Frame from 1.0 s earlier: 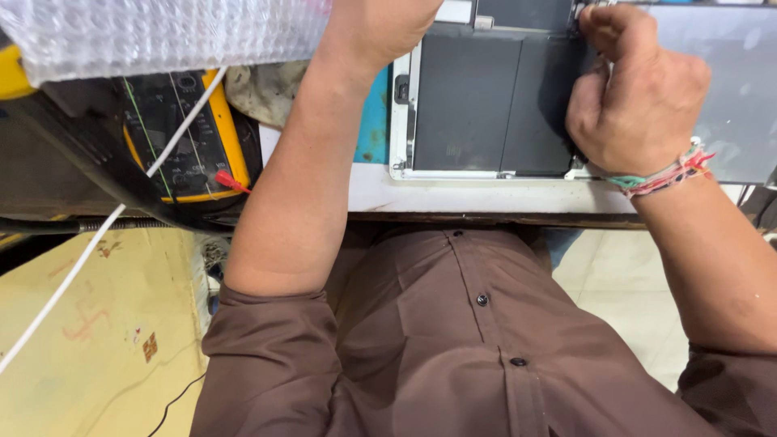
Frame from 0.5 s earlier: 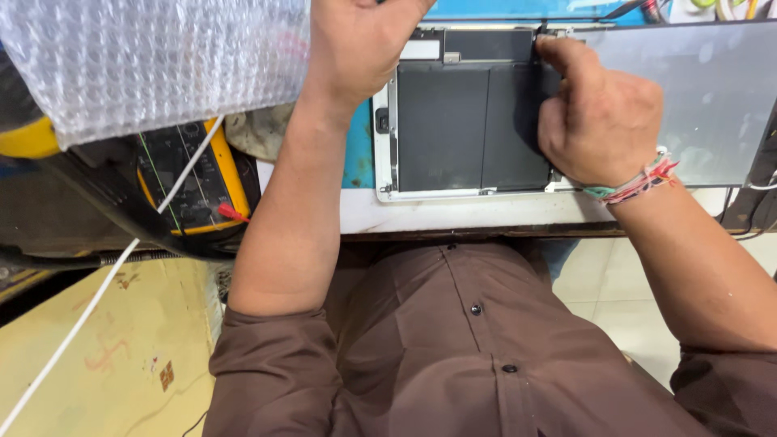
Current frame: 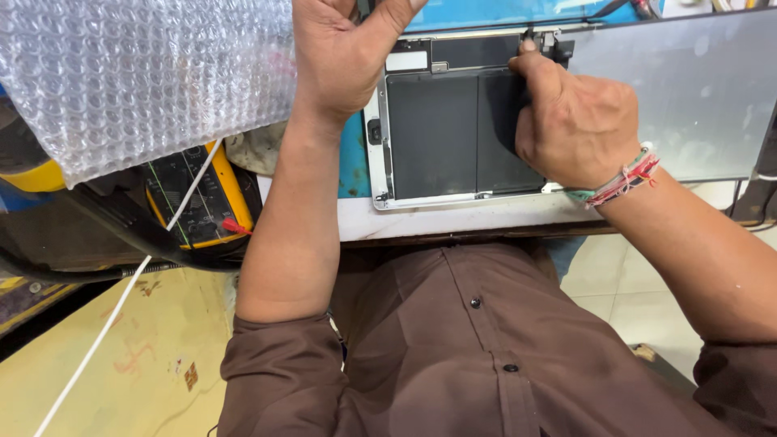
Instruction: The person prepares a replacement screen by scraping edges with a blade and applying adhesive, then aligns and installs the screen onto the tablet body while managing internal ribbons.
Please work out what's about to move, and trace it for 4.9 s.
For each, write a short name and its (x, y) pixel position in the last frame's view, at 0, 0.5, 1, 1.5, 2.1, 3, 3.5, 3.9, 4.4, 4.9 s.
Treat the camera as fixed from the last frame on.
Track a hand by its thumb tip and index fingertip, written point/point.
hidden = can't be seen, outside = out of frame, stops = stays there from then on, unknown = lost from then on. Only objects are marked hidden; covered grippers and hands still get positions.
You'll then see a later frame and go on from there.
LCD panel with black front and silver back: (674, 97) (674, 97) (674, 97) (674, 97) (685, 88) outside (734, 101) outside (730, 66) (492, 113)
clear touchscreen glass with copper-edged frame: (486, 13) (498, 4) (500, 2) outside outside outside stops
left hand: outside outside outside outside outside (610, 199)/(598, 107) (733, 234)/(671, 47) outside (711, 179)/outside (398, 143)/(396, 59)
right hand: (539, 94)/(522, 53) (562, 94)/(550, 63) (551, 97)/(535, 59) (551, 175)/(553, 165) (753, 160)/outside outside (754, 282)/(733, 204) outside outside (574, 217)/(584, 196)

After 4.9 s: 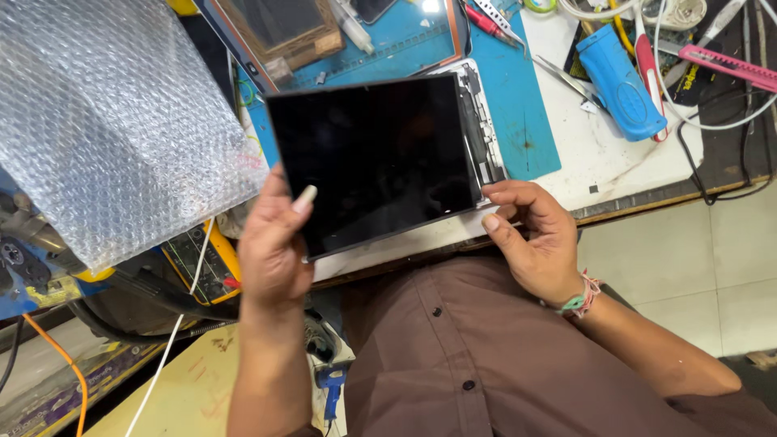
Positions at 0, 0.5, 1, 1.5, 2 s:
LCD panel with black front and silver back: (373, 163) (387, 157) (383, 150) (391, 146) (391, 146)
left hand: (306, 203)/(298, 142) (332, 206)/(317, 158) (339, 198)/(300, 163) (356, 206)/(310, 174) (386, 224)/(314, 176)
right hand: (491, 221)/(496, 200) (483, 206)/(493, 187) (497, 199)/(512, 179) (485, 193)/(507, 164) (501, 173)/(520, 144)

